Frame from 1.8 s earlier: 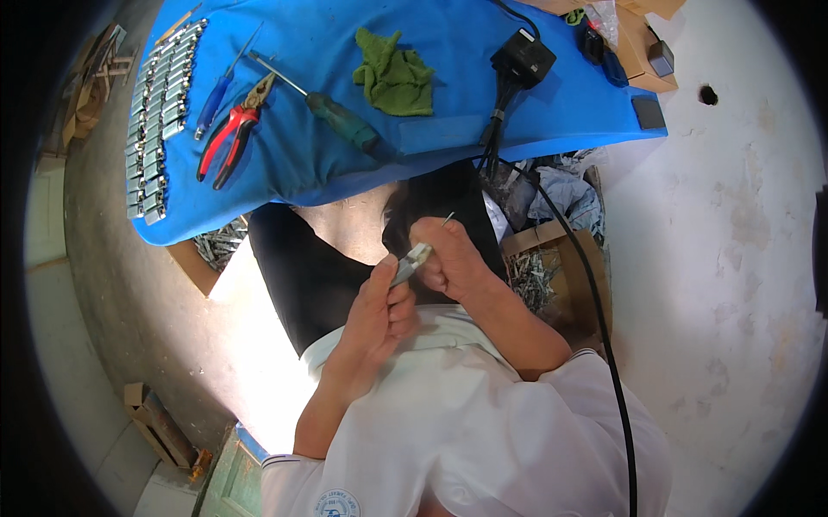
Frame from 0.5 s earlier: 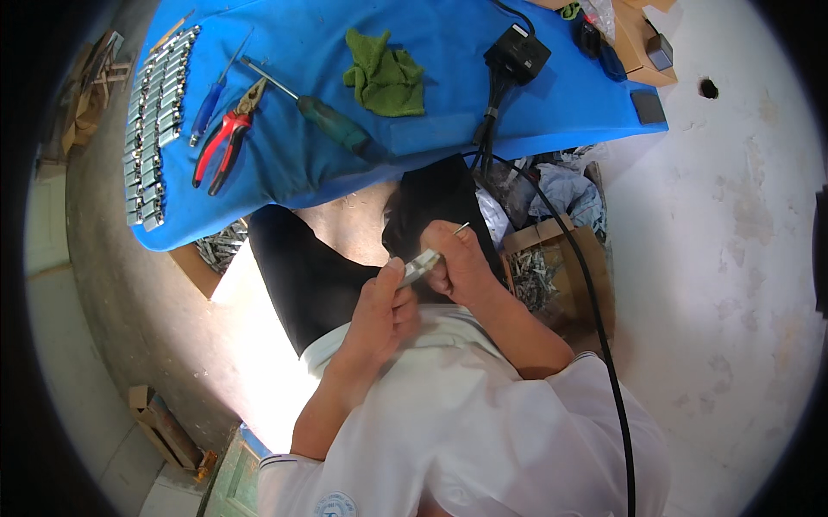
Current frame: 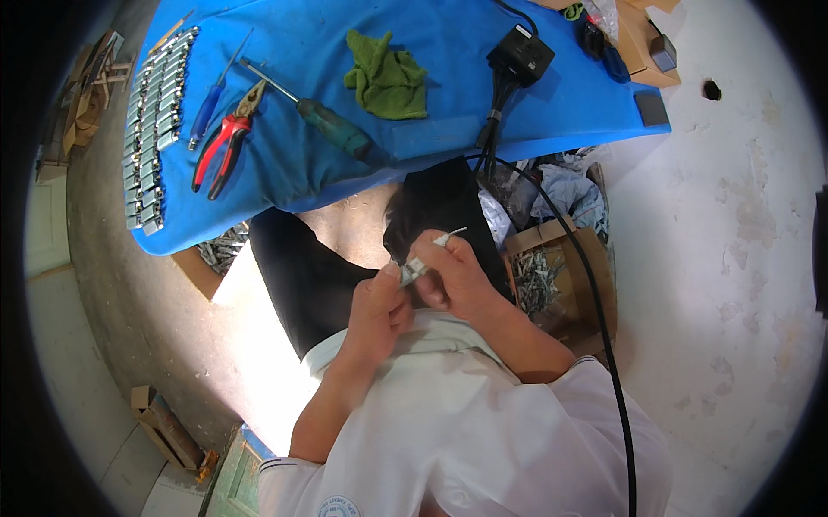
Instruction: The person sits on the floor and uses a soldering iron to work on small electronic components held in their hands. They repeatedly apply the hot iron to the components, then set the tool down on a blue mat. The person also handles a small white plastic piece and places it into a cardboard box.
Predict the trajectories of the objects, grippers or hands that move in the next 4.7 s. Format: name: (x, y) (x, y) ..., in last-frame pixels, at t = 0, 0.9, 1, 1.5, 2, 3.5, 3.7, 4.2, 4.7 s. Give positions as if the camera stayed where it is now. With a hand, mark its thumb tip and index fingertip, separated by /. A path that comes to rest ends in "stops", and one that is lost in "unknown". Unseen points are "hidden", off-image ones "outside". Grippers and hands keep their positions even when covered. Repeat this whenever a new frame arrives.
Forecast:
small silver metal cylinder part: (402, 275) (431, 312) (434, 313) (398, 291) (411, 302) (426, 323) (427, 328) (410, 310) (423, 323)
white plastic piece with thin metal tip: (433, 247) (455, 278) (456, 281) (445, 270) (438, 278) (440, 307) (443, 313) (446, 288) (457, 285)
left hand: (389, 261)/(387, 303) (429, 308)/(415, 344) (430, 311)/(415, 347) (403, 286)/(387, 320) (402, 292)/(387, 328) (425, 317)/(398, 349) (429, 325)/(401, 356) (421, 309)/(415, 341) (442, 321)/(426, 350)
right hand: (419, 244)/(421, 262) (440, 288)/(449, 299) (440, 291)/(449, 301) (428, 271)/(427, 286) (423, 273)/(426, 293) (433, 292)/(440, 310) (433, 297)/(441, 314) (435, 285)/(438, 304) (439, 295)/(446, 306)

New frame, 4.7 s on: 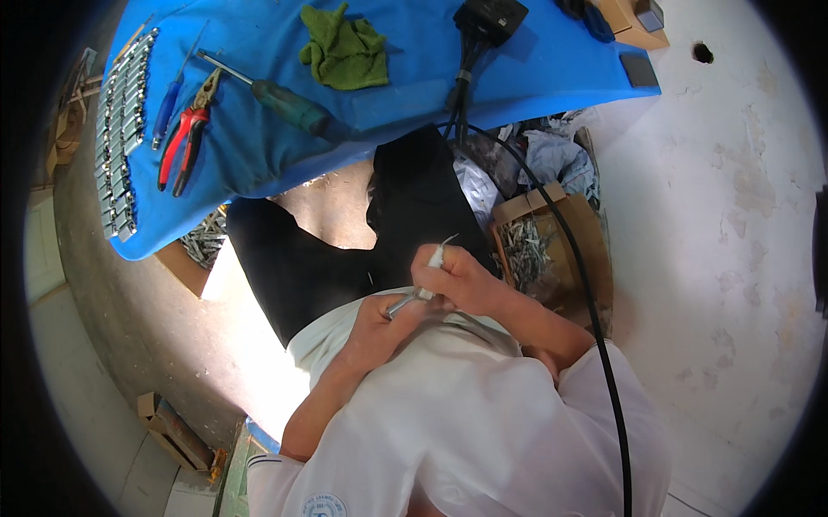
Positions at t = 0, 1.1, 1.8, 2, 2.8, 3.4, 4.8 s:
small silver metal cylinder part: (401, 304) (406, 307) (399, 298) (402, 289) (402, 281) (486, 272) (507, 259)
white plastic piece with thin metal tip: (435, 261) (446, 271) (438, 282) (434, 281) (431, 262) (529, 267) (523, 276)
left hand: (421, 301)/(407, 332) (428, 312)/(412, 329) (415, 295)/(403, 311) (413, 290)/(403, 307) (422, 280)/(421, 301) (505, 278)/(484, 293) (509, 261)/(493, 283)
right hand: (416, 273)/(425, 284) (429, 286)/(428, 285) (416, 285)/(424, 274) (416, 278)/(423, 267) (442, 245)/(420, 257) (512, 263)/(506, 256) (514, 268)/(521, 255)

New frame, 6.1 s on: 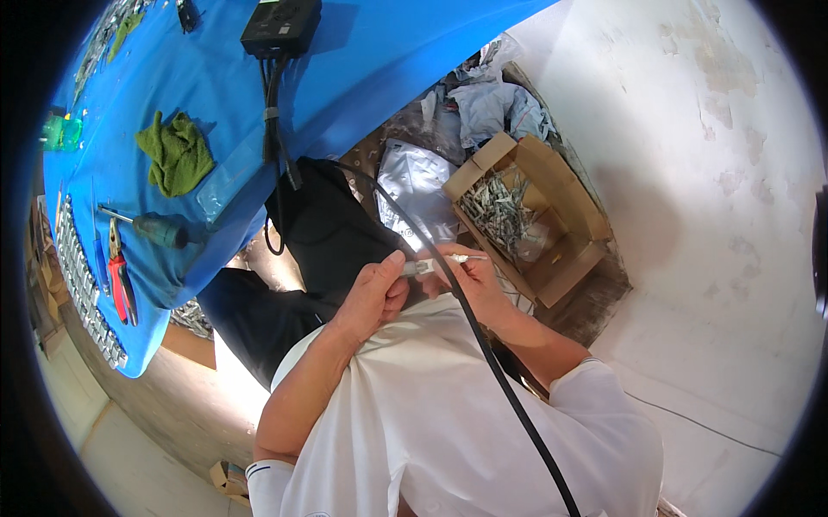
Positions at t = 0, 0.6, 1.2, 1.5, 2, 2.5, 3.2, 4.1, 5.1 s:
small silver metal cylinder part: (410, 269) (403, 276) (390, 282) (389, 288) (391, 286) (381, 279) (391, 284) (404, 286) (389, 293)
white plastic piece with thin metal tip: (446, 261) (439, 262) (424, 270) (411, 283) (410, 279) (400, 273) (410, 278) (425, 272) (401, 284)
left hand: (397, 251)/(384, 292) (391, 256)/(380, 304) (379, 251)/(381, 295) (377, 253)/(382, 298) (379, 261)/(376, 304) (372, 256)/(368, 295) (383, 260)/(376, 302) (391, 263)/(382, 304) (384, 271)/(380, 303)
right hand: (439, 259)/(421, 258) (431, 258)/(419, 263) (411, 266)/(412, 278) (407, 255)/(411, 285) (403, 243)/(406, 282) (394, 245)/(400, 274) (397, 243)/(410, 272) (405, 275)/(417, 267) (386, 263)/(400, 283)

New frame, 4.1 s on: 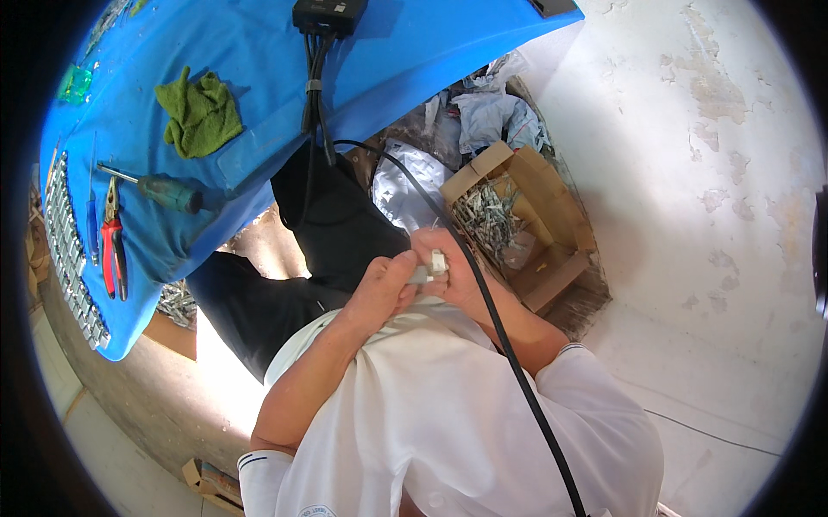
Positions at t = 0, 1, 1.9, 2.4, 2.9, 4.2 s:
small silver metal cylinder part: (419, 274) (401, 282) (401, 274) (404, 286) (396, 270) (405, 271)
white plastic piece with thin metal tip: (439, 262) (414, 273) (438, 259) (433, 263) (426, 256) (443, 284)
left hand: (408, 251)/(395, 292) (398, 259)/(392, 290) (407, 240)/(404, 266) (406, 246)/(409, 269) (395, 232)/(403, 258) (403, 230)/(408, 263)
right hand: (420, 264)/(430, 257) (401, 251)/(412, 272) (440, 255)/(425, 269) (431, 261)/(434, 278) (424, 258)/(424, 267) (435, 293)/(434, 267)

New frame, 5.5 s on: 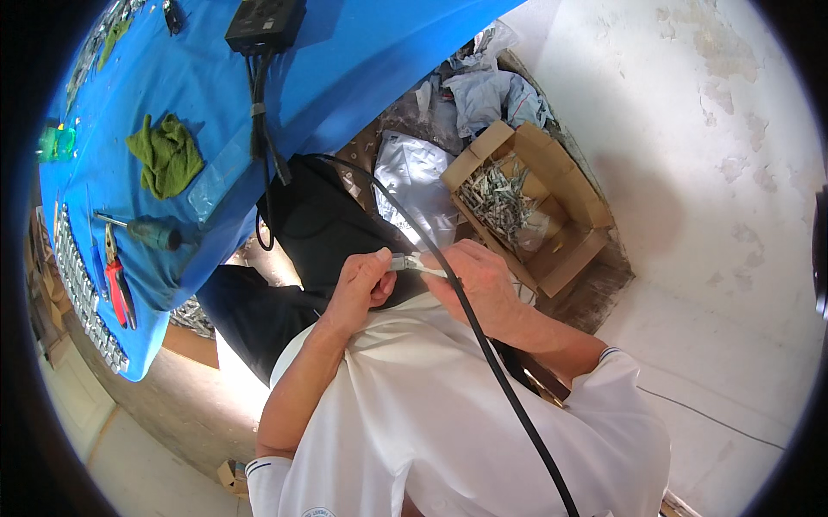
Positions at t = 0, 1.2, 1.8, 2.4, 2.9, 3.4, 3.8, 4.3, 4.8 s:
small silver metal cylinder part: (396, 262) (401, 256) (405, 271) (382, 279) (335, 315) (325, 328) (310, 332) (303, 314) (327, 301)
white plastic piece with thin metal tip: (431, 270) (424, 258) (417, 253) (398, 262) (343, 292) (327, 302) (338, 282) (451, 225) (536, 237)
left hand: (383, 249)/(380, 293) (400, 257)/(400, 299) (421, 275)/(413, 307) (396, 283)/(391, 315) (346, 318)/(354, 351) (335, 334)/(350, 348) (305, 341)/(321, 381) (289, 311)/(310, 351) (316, 298)/(330, 339)
right hand: (433, 278)/(431, 261) (427, 264)/(431, 251) (424, 261)/(421, 254) (409, 273)/(404, 254) (346, 304)/(358, 302) (334, 301)/(346, 330) (345, 282)/(360, 306) (458, 224)/(441, 221) (537, 234)/(534, 226)

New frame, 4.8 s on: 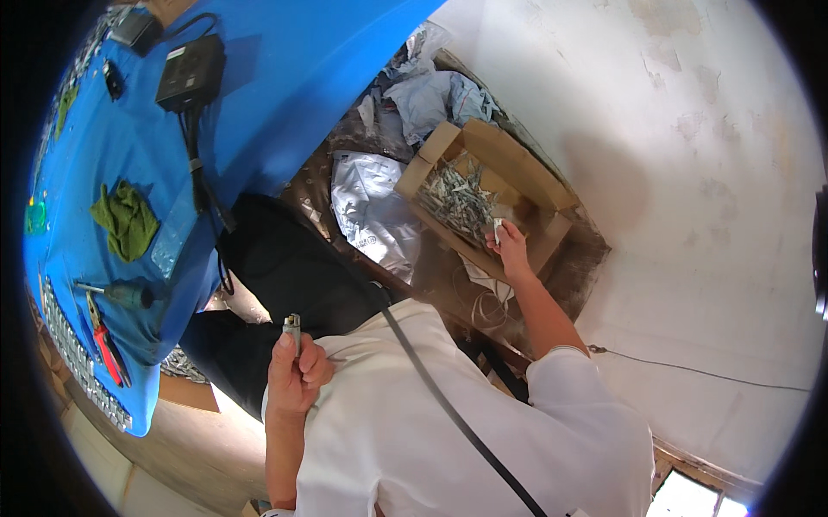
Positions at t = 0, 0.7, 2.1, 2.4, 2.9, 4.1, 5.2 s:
small silver metal cylinder part: (292, 333) (321, 274) (324, 249) (326, 247) (326, 245) (296, 258) hidden
white plastic piece with thin metal tip: (498, 230) (475, 226) hidden hidden hidden hidden hidden
white plastic piece with flat metal plate: hidden hidden hidden hidden hidden (431, 146) (401, 182)
left hand: (281, 332)/(302, 369) (314, 269)/(326, 309) (318, 243)/(333, 279) (320, 241)/(336, 277) (321, 239)/(336, 275) (291, 257)/(312, 284) unknown
right hand: (498, 227)/(494, 220) (476, 224)/(478, 222) (413, 201)/(417, 199) (413, 204)/(420, 198) (416, 203)/(419, 202) (436, 154)/(427, 148) (416, 176)/(408, 178)

